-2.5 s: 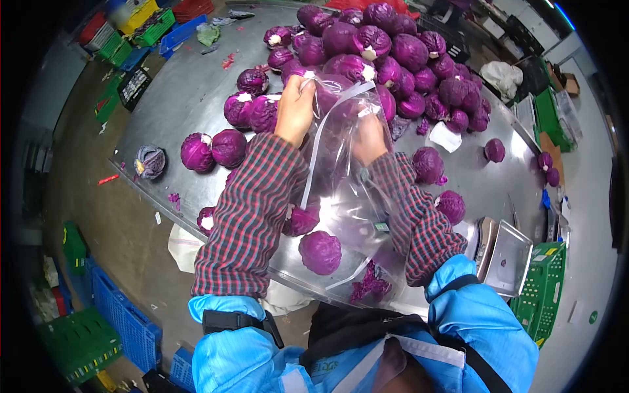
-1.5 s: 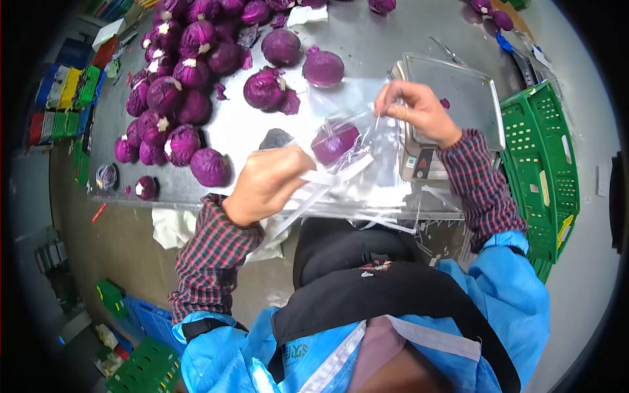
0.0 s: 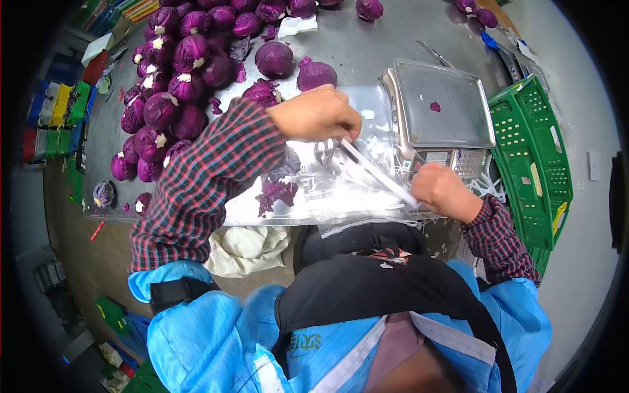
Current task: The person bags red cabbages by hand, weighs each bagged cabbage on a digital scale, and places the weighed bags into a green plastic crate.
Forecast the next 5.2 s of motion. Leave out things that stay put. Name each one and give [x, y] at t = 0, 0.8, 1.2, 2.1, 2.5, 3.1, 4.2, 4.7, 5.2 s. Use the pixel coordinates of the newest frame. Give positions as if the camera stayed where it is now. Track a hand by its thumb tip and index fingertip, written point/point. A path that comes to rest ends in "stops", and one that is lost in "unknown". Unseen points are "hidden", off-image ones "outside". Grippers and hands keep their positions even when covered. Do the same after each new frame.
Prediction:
red cabbage: hidden [342, 160] [341, 158] [341, 149] [327, 148] [327, 146] [328, 159] [434, 106] [452, 101]
clear plastic bag: [359, 172] [352, 173] [354, 173] [345, 131] [341, 154] [332, 149] [326, 168] [429, 107] [436, 101]
white adhesive backing strip: [378, 174] [479, 218] [516, 244] hidden hidden hidden hidden hidden hidden
left hand: [347, 140]/[348, 136] [331, 180]/[325, 179] [325, 191]/[318, 189] [275, 137]/[284, 140] [282, 151]/[285, 156] [285, 113]/[287, 120] [333, 166]/[328, 138] [448, 108]/[438, 81] [467, 94]/[445, 62]
right hand: [421, 201]/[420, 193] [517, 227]/[516, 222] [479, 245]/[476, 236] [408, 113]/[407, 119] [387, 144]/[389, 149] [359, 103]/[360, 115] [341, 155]/[342, 147] [506, 121]/[501, 109] [528, 123]/[533, 115]

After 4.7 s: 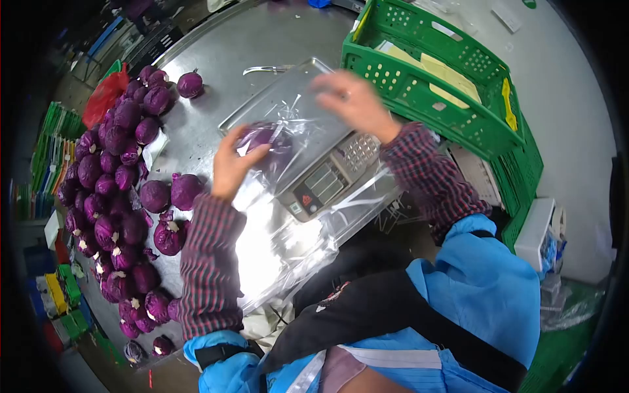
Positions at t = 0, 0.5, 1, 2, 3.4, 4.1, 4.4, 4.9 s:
red cabbage: [263, 147] [285, 116] [285, 116] [305, 88] [384, 27] stops
clear plastic bag: [280, 136] [288, 119] [288, 119] [285, 101] [392, 27] [383, 27] [383, 27] hidden
left hand: [263, 148]/[245, 125] [269, 114]/[235, 102] [231, 170]/[217, 156] [282, 101]/[286, 99] [366, 76]/[362, 69] [248, 230]/[245, 226] [274, 261]/[262, 240] [252, 254]/[246, 246]
right hand: [323, 99]/[316, 88] [388, 51]/[388, 37] [404, 106]/[404, 90] [357, 75]/[314, 39] [365, 41]/[364, 42] [423, 19]/[415, 17] [427, 150]/[411, 142] [277, 257]/[265, 251]

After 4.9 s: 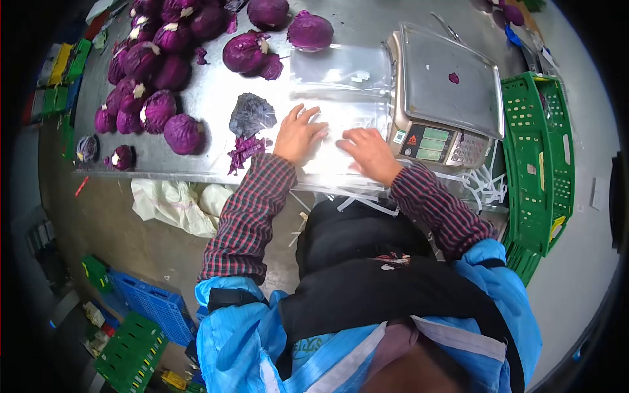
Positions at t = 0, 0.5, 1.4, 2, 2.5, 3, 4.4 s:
red cabbage: [158, 111] [158, 111] [158, 111] [158, 111] [158, 111] [164, 108] [359, 137]
clear plastic bag: [339, 138] [339, 138] [317, 158] [246, 149] [190, 127] [171, 113] [370, 152]
left hand: [322, 136]/[323, 124] [263, 156]/[255, 143] [286, 174]/[275, 159] [188, 169]/[200, 168] [143, 122]/[142, 119] [139, 119]/[146, 117] [306, 149]/[306, 148]
right hand: [349, 159]/[345, 145] [338, 143]/[335, 140] [372, 178]/[344, 154] [228, 116]/[222, 114] [193, 103]/[189, 108] [173, 87]/[177, 88] [399, 92]/[391, 98]

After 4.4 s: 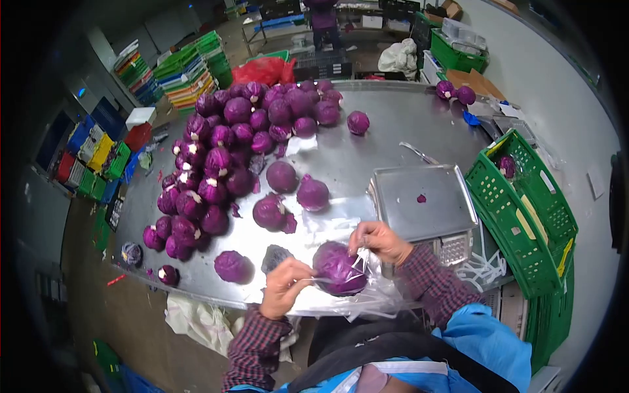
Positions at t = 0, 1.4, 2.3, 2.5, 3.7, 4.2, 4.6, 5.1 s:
red cabbage: [339, 267] [336, 273] [331, 281] [339, 280] [339, 287] [327, 287] [323, 284] [322, 284]
clear plastic bag: [349, 275] [356, 282] [352, 282] [361, 282] [356, 291] [345, 297] [337, 287] [331, 289]
white adhesive backing strip: hidden hidden hidden hidden [354, 283] [462, 287] [560, 273] hidden
left hand: [309, 278]/[308, 277] [338, 264]/[334, 257] [339, 274]/[326, 245] [346, 278]/[334, 247] [343, 280]/[327, 245] [330, 288]/[317, 255] [312, 301]/[300, 275] [303, 319]/[310, 313]
right hand: [359, 235]/[356, 240] [389, 274]/[387, 263] [390, 261]/[392, 259] [360, 253]/[365, 250] [333, 282]/[337, 273] [322, 294]/[327, 287] [554, 221]/[554, 224] [327, 281]/[312, 275]

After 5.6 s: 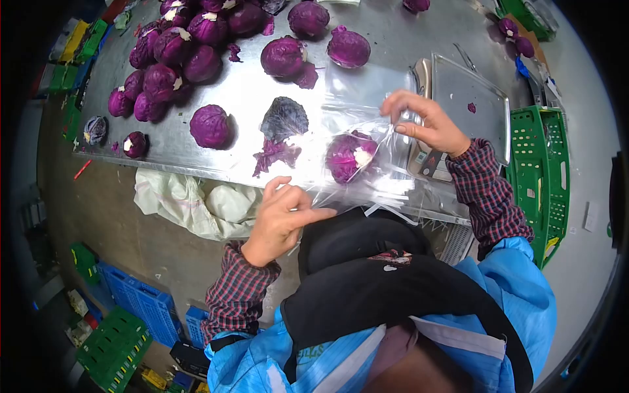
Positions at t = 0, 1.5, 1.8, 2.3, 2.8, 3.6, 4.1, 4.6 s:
red cabbage: [352, 157] [348, 156] [341, 130] [350, 155] [395, 139] [503, 129] [522, 130] [544, 135]
clear plastic bag: [356, 162] [352, 153] [354, 127] [362, 145] [409, 152] [506, 124] [527, 123] [549, 133]
left hand: [302, 214]/[328, 210] [314, 153]/[305, 141] [293, 148]/[299, 153] [351, 187]/[350, 135] [383, 109]/[377, 106] [496, 97]/[471, 76] [528, 134]/[502, 105] [481, 149]/[480, 145]
right hand: [399, 123]/[394, 120] [377, 124]/[372, 122] [406, 105]/[405, 124] [366, 139]/[374, 109] [447, 141]/[407, 116] [543, 147]/[526, 134] [530, 137]/[521, 112] [556, 141]/[550, 134]

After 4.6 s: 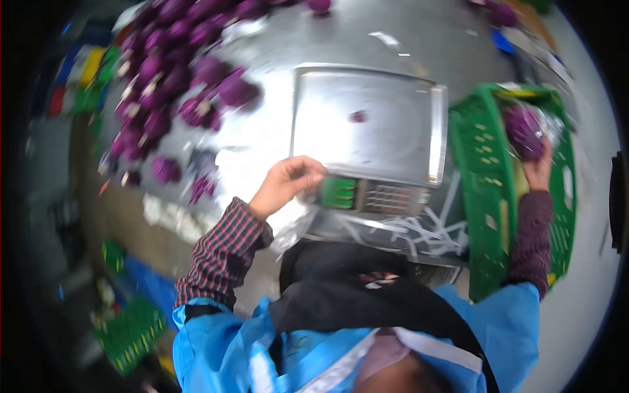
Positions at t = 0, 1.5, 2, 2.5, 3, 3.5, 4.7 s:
red cabbage: [198, 110] [198, 110] [198, 110] [198, 110] [198, 110] [152, 175] [179, 188]
clear plastic bag: hidden [160, 192] [141, 186] [173, 161] [180, 139] [120, 179] [155, 196]
left hand: [319, 180]/[322, 175] [153, 177]/[155, 161] [139, 174]/[135, 167] [166, 157]/[169, 157] [166, 121]/[168, 121] [122, 179]/[121, 181] [156, 212]/[153, 212]
right hand: [544, 137]/[535, 127] [167, 182]/[155, 178] [142, 166]/[140, 156] [175, 127]/[179, 128] [187, 91]/[187, 93] [115, 201]/[124, 191] [155, 140]/[148, 128]

